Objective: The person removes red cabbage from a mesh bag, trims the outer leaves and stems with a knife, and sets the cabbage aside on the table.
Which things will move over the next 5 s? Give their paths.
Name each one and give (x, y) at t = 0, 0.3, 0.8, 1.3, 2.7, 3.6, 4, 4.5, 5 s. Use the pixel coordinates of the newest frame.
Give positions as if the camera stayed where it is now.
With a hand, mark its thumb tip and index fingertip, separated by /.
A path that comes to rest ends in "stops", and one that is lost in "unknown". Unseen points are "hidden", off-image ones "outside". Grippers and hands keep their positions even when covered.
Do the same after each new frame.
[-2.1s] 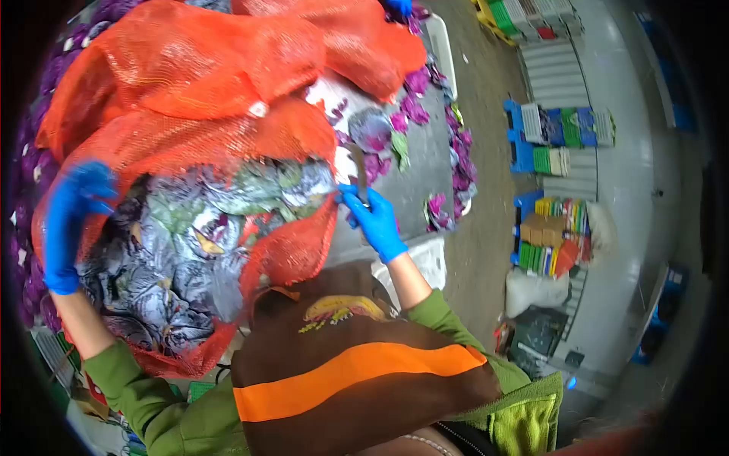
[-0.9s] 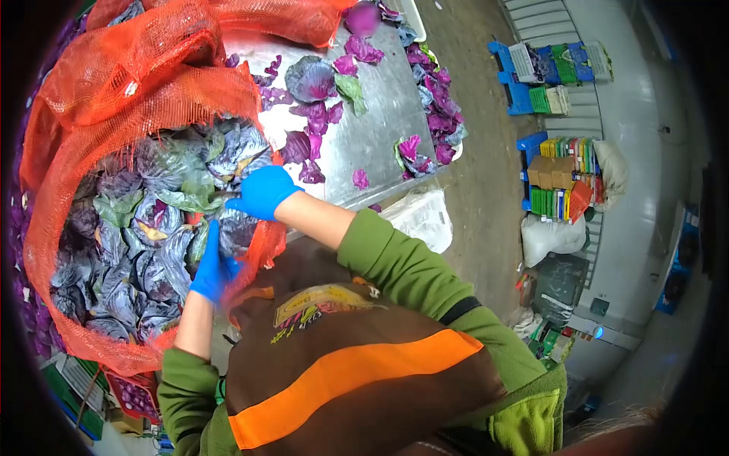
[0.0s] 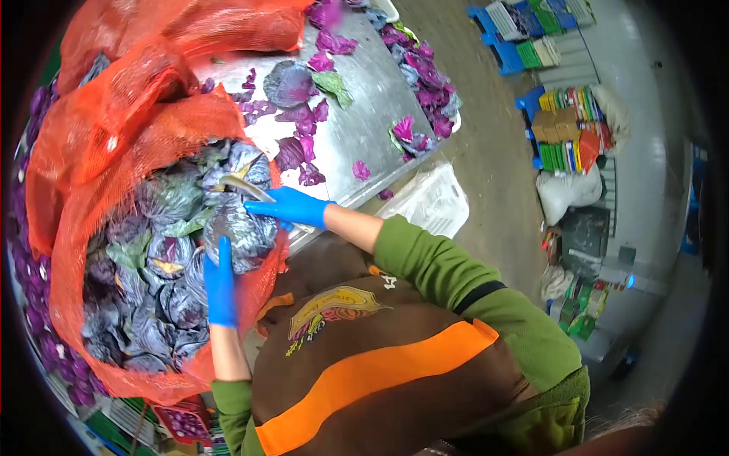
curved knife: (255, 192) (337, 135) (401, 115) (404, 103) (375, 99) (397, 103) (395, 120) (395, 116) (396, 105)
large red cabbage: (244, 231) (283, 187) (382, 108) (389, 98) (378, 102) (371, 122) (381, 117) (377, 117) (379, 125)
left hand: (222, 243)/(225, 232) (258, 216)/(234, 193) (385, 123)/(352, 93) (397, 116)/(371, 80) (383, 121)/(355, 84) (367, 113)/(337, 107) (392, 121)/(364, 107) (388, 119)/(357, 112) (378, 131)/(355, 114)
right hand: (248, 210)/(260, 213) (330, 154)/(303, 142) (393, 126)/(392, 126) (412, 113)/(404, 105) (383, 108)/(380, 107) (399, 111)/(393, 105) (399, 128)/(400, 113) (400, 123)/(401, 110) (393, 106)/(394, 104)

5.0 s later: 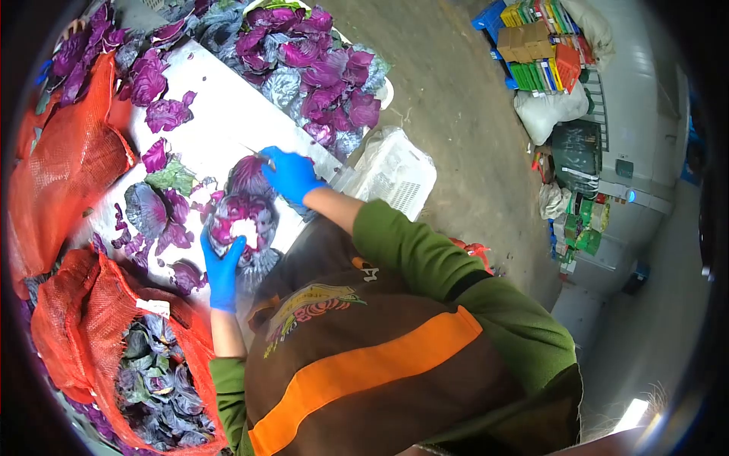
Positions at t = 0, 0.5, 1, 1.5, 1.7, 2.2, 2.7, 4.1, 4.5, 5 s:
curved knife: (264, 160) (265, 159) hidden hidden hidden (258, 179) (253, 142) (239, 168) (243, 159) (238, 144)
large red cabbage: (241, 223) (251, 194) (251, 192) (250, 193) (250, 192) (244, 185) (253, 182) (239, 180) (236, 174) (237, 169)
blue-grey cabbage leaf: (260, 264) (232, 250) (197, 245) stops
left hand: (241, 239)/(214, 218) (244, 251)/(219, 240) (266, 204)/(215, 180) (268, 221)/(214, 178) (269, 215)/(221, 169) (266, 193)/(213, 170) (274, 203)/(222, 168) (259, 197)/(214, 166) (258, 190)/(208, 159) (252, 176)/(206, 151)
right hand: (259, 169)/(264, 156) (248, 185)/(252, 154) (288, 166)/(282, 156) (275, 174)/(270, 165) (274, 172)/(269, 162) (274, 187)/(274, 163) (255, 154)/(261, 129) (252, 174)/(252, 147) (253, 166)/(253, 142) (247, 149)/(253, 134)

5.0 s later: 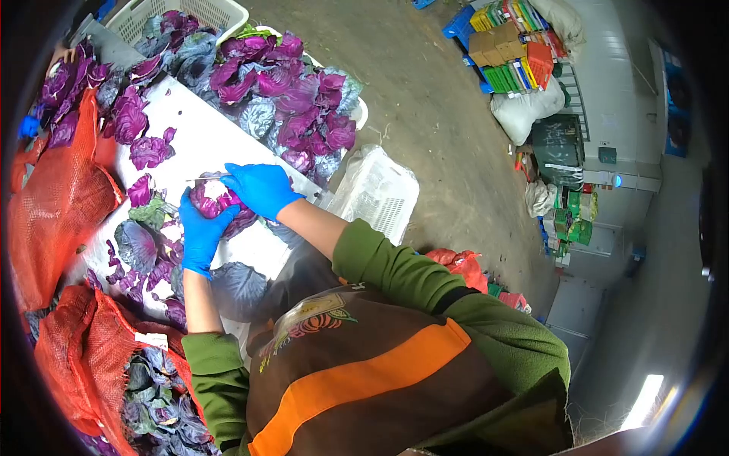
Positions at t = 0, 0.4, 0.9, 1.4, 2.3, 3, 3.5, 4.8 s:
curved knife: (219, 178) (243, 152) (250, 167) (240, 192) (263, 152) (238, 164) (236, 164) (265, 130)
large red cabbage: (220, 202) (228, 216) (226, 220) (225, 220) (230, 207) (230, 204) (222, 212) (224, 210)
left hand: (235, 208)/(189, 186) (246, 242)/(202, 198) (241, 226)/(197, 205) (236, 229)/(188, 216) (255, 219)/(202, 194) (255, 216)/(202, 189) (239, 204)/(190, 216) (239, 218)/(193, 201)
right hand: (227, 183)/(232, 167) (236, 182)/(252, 158) (232, 194)/(244, 158) (225, 201)/(229, 189) (257, 165)/(260, 160) (237, 181)/(243, 167) (240, 189)/(245, 179) (264, 149)/(268, 147)

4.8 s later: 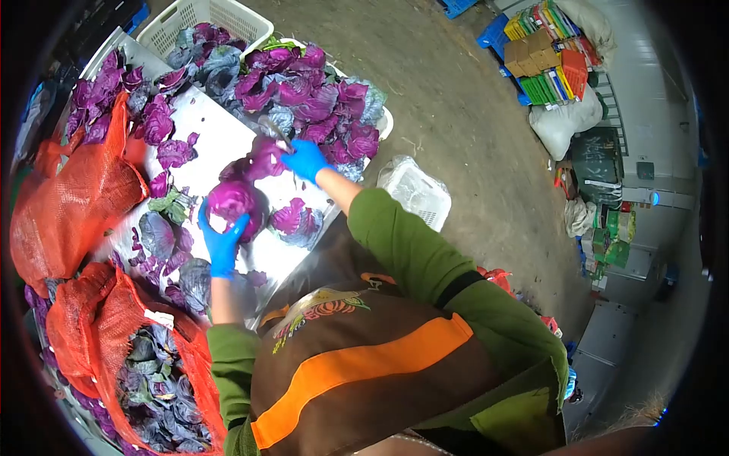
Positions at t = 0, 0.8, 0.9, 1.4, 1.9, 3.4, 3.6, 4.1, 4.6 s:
curved knife: (279, 137) (249, 191) (251, 183) (278, 138) (259, 194) (259, 189) (252, 194) (284, 169) (251, 201)
large red cabbage: (233, 209) (216, 217) (214, 220) (210, 242) (244, 241) (250, 237) (255, 238) (236, 240) (235, 243)
purple cabbage leaf: (260, 160) (222, 183) stops
left hand: (245, 217)/(207, 199) (216, 227)/(194, 219) (210, 233)/(192, 222) (200, 248)/(221, 223) (202, 234)/(227, 212) (264, 238)/(228, 210) (273, 253)/(234, 214) (230, 245)/(217, 236) (255, 258)/(210, 230)
right hand: (277, 155)/(283, 153) (245, 214)/(249, 208) (254, 211)/(254, 206) (280, 157)/(285, 137) (254, 230)/(250, 196) (247, 218)/(263, 202) (249, 203)/(257, 197) (282, 191)/(290, 179) (250, 214)/(255, 221)

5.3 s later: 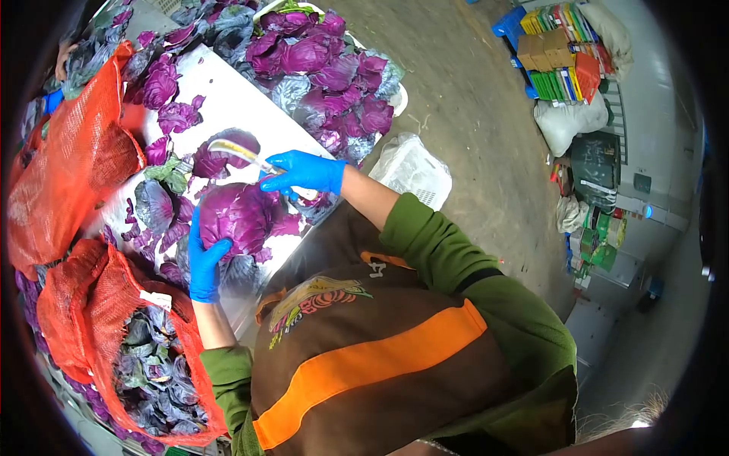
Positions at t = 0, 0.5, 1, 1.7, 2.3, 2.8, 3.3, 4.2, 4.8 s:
curved knife: (260, 162) (309, 139) (246, 178) (155, 300) (155, 292) (157, 294) (145, 316) (162, 324) (185, 286)
large red cabbage: (236, 218) (211, 217) (186, 257) (130, 430) (121, 442) hidden hidden hidden hidden
small red cabbage: hidden hidden hidden (159, 319) (159, 319) (159, 319) (159, 319) (159, 326) (162, 301)
left hand: (225, 239)/(206, 203) (216, 231)/(198, 208) (201, 263)/(206, 234) (135, 428)/(120, 412) (127, 454)/(114, 439) (116, 442)/(106, 429) (133, 342)/(116, 332) (176, 342)/(168, 327) (171, 338)/(149, 326)
right hand: (266, 189)/(263, 183) (306, 166)/(305, 160) (255, 204)/(250, 194) (167, 316)/(165, 308) (170, 309)/(169, 302) (169, 312)/(167, 302) (158, 333)/(155, 323) (155, 335)/(153, 319) (179, 299)/(182, 294)

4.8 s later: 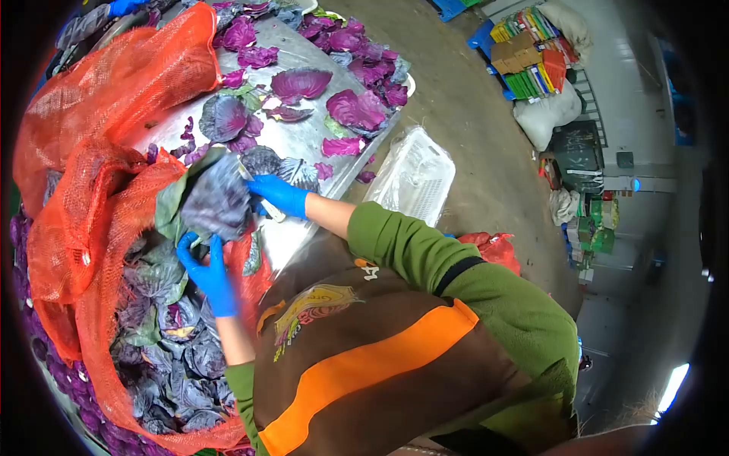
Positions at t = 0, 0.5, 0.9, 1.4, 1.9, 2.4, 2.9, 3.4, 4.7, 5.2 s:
curved knife: (251, 180) (301, 128) (330, 86) (321, 88) (322, 97) (310, 102) (318, 109) (326, 115) (311, 100) (308, 98)
small red cabbage: (216, 199) (245, 194) (293, 131) (297, 108) (299, 111) (299, 107) (304, 104) (298, 132) stops
green-grey cabbage leaf: (182, 196) (273, 117) (306, 63) (288, 77) stops
left hand: (219, 239)/(190, 229) (261, 195)/(228, 171) (285, 110)/(283, 125) (307, 96)/(280, 91) (318, 108)/(280, 92) (316, 103)/(279, 91) (318, 97)/(282, 87) (312, 135)/(274, 127) (298, 120)/(275, 127) (305, 122)/(276, 122)
right hand: (242, 191)/(240, 195) (289, 130)/(293, 139) (325, 96)/(323, 93) (331, 99)/(319, 96) (333, 103)/(329, 100) (319, 105)/(318, 102) (320, 111)/(317, 105) (335, 122)/(337, 122) (318, 99)/(310, 98) (300, 100)/(299, 92)

